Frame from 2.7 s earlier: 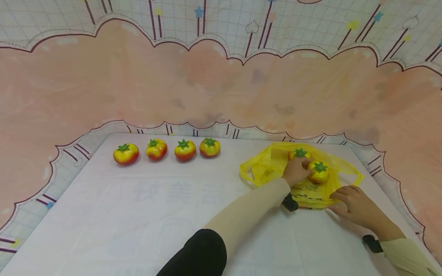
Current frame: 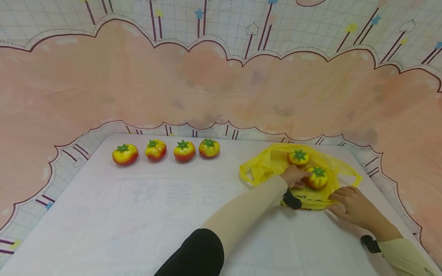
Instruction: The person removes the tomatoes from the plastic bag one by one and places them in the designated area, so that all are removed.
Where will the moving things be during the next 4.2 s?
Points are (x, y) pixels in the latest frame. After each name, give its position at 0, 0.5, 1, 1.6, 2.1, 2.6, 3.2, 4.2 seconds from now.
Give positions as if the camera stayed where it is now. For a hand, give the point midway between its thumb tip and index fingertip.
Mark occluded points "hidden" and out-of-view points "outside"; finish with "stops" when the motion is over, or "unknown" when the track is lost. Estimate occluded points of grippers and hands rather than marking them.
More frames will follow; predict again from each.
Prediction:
left hand: (302, 172) (302, 173) (307, 168) (312, 173) (309, 175) (308, 174) (305, 175) (309, 171)

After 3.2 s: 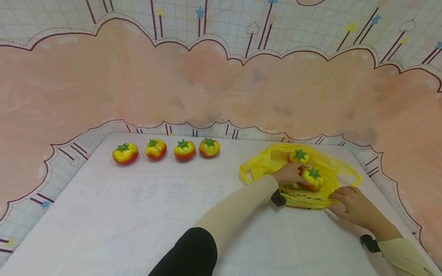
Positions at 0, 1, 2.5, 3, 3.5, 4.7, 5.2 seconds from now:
yellow-red toy tomato: (311, 179) (316, 175) (291, 181) (276, 184) (261, 181) (198, 156) (175, 154)
left hand: (305, 175) (310, 171) (283, 179) (269, 182) (252, 178) (189, 153) (165, 151)

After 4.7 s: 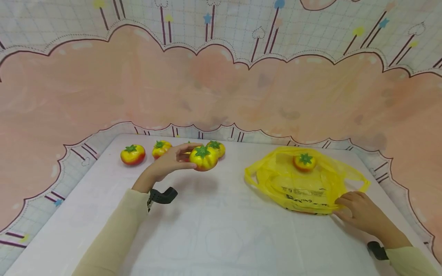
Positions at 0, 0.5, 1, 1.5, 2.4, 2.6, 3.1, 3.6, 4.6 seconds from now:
yellow-red toy tomato: (204, 158) (181, 155) (169, 157) (162, 159) (148, 163) (145, 162) (139, 164) (136, 167) (133, 170)
left hand: (195, 155) (171, 153) (160, 155) (152, 158) (139, 162) (136, 161) (130, 163) (127, 165) (123, 169)

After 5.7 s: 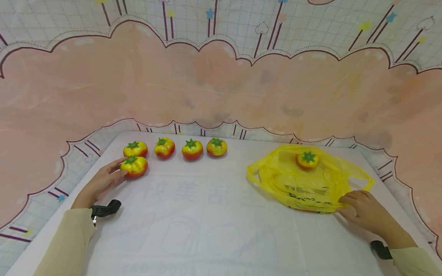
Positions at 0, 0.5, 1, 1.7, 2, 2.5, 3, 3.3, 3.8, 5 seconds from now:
left hand: (124, 164) (125, 164) (123, 161) (119, 149) (127, 147) (144, 148) (162, 152) (173, 152) (195, 153) (253, 144)

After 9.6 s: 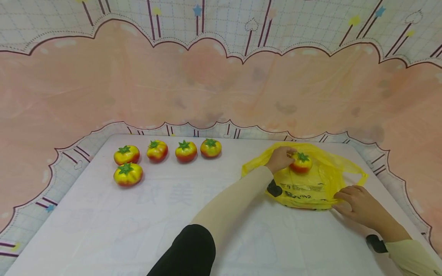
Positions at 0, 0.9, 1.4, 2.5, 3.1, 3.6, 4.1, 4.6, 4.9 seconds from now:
yellow-red toy tomato: (300, 163) (303, 164) (303, 164) (307, 167) (308, 168) (310, 163) (312, 163) (305, 162) (299, 163)
left hand: (292, 156) (294, 160) (296, 160) (300, 164) (301, 165) (302, 161) (303, 160) (296, 159) (290, 160)

